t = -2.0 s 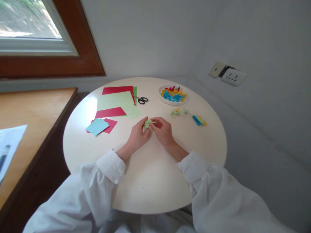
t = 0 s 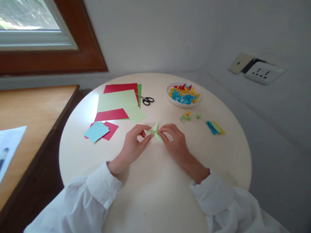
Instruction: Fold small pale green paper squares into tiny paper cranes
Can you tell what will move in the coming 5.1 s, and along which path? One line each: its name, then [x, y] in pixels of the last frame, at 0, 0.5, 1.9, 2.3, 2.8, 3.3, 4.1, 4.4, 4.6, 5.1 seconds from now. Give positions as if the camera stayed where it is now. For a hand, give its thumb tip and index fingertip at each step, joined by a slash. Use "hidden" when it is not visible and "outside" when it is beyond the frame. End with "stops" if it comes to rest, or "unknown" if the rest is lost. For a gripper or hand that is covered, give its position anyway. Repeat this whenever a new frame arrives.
right hand: [160, 132]/[157, 134] [158, 134]/[155, 136] [157, 134]/[156, 137] [157, 134]/[156, 134] [154, 138]/[155, 127] [156, 135]/[159, 122] [158, 133]/[163, 115] [158, 132]/[165, 116] [159, 131]/[162, 127] [160, 131]/[158, 132]

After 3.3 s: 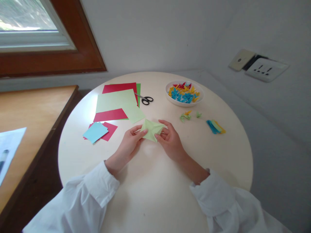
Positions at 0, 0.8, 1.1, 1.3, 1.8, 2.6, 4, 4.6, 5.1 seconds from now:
left hand: [149, 130]/[151, 126] [149, 132]/[148, 131] [149, 131]/[147, 131] [148, 130]/[146, 131] [148, 132]/[148, 131] [148, 131]/[147, 130] [152, 133]/[153, 134] [154, 134]/[150, 134] [152, 133]/[148, 130]
right hand: [155, 135]/[158, 122] [157, 133]/[162, 115] [157, 132]/[164, 116] [157, 131]/[161, 127] [159, 131]/[157, 132] [157, 132]/[156, 134] [155, 134]/[154, 135] [155, 134]/[154, 135] [153, 134]/[156, 131]

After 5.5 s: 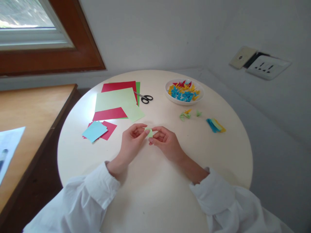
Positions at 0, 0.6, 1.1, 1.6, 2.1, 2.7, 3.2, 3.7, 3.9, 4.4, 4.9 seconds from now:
left hand: [150, 130]/[147, 128] [150, 130]/[150, 131] [153, 135]/[153, 124] [151, 133]/[154, 127] [152, 133]/[151, 129] [150, 132]/[147, 129] [148, 130]/[150, 129] [150, 134]/[152, 128] [153, 134]/[154, 129] [150, 132]/[152, 133] [154, 134]/[153, 137]
right hand: [149, 140]/[151, 132] [151, 137]/[148, 126] [153, 137]/[151, 125] [152, 138]/[153, 127] [153, 133]/[154, 133] [155, 132]/[156, 132] [153, 134]/[152, 129] [155, 134]/[154, 129] [154, 133]/[154, 132] [154, 133]/[153, 132] [154, 133]/[156, 136]

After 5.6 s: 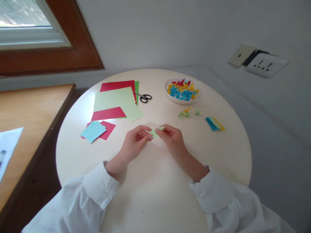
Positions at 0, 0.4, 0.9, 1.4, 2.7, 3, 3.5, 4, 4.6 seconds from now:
left hand: [154, 135]/[152, 133] [150, 133]/[151, 131] [153, 134]/[150, 130] [155, 134]/[153, 132] [153, 133]/[150, 133] [152, 131]/[150, 132] [152, 132]/[149, 132] [153, 132]/[150, 133] [153, 132]/[143, 132]
right hand: [155, 130]/[160, 136] [159, 127]/[160, 135] [157, 130]/[155, 122] [155, 131]/[154, 131] stops

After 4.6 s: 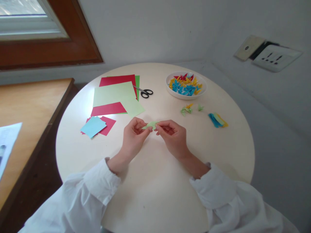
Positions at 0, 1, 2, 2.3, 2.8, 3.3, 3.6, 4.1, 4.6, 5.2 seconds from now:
small folded pale green paper: [152, 125] [153, 127] [155, 131] [153, 128] [152, 126] [152, 128] [150, 133] [150, 132] [152, 130] [153, 126]
left hand: [154, 128]/[144, 128] [155, 128]/[150, 136] [159, 131]/[153, 142] [156, 128]/[150, 137] [154, 127]/[154, 131] [152, 128]/[152, 128] [152, 130]/[152, 127] [153, 128]/[151, 129] [155, 130]/[154, 131] [154, 129]/[152, 131]
right hand: [155, 126]/[157, 127] [153, 128]/[157, 124] [155, 125]/[161, 136] [155, 126]/[155, 132] [155, 127]/[154, 133] [157, 131]/[157, 127] [152, 134]/[151, 134] [152, 135]/[152, 134] [154, 131]/[155, 132] [155, 128]/[156, 129]

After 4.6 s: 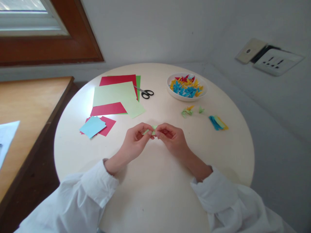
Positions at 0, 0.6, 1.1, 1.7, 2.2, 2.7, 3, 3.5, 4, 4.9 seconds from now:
left hand: [156, 132]/[154, 133] [155, 131]/[152, 133] [155, 132]/[151, 134] [156, 131]/[148, 128] [150, 130]/[146, 138] [156, 131]/[148, 141] [155, 129]/[148, 140] [152, 126]/[148, 132] [153, 129]/[151, 127] [154, 129]/[152, 131]
right hand: [155, 133]/[156, 134] [156, 130]/[157, 131] [154, 131]/[156, 132] [153, 132]/[161, 128] [155, 131]/[156, 126] [154, 128]/[161, 141] [158, 127]/[162, 141] [158, 127]/[157, 134] [155, 132]/[155, 129] [155, 130]/[157, 131]

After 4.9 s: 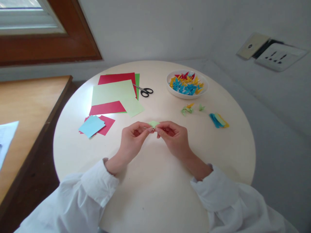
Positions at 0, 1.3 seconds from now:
left hand: [154, 128]/[152, 130] [157, 130]/[148, 123]

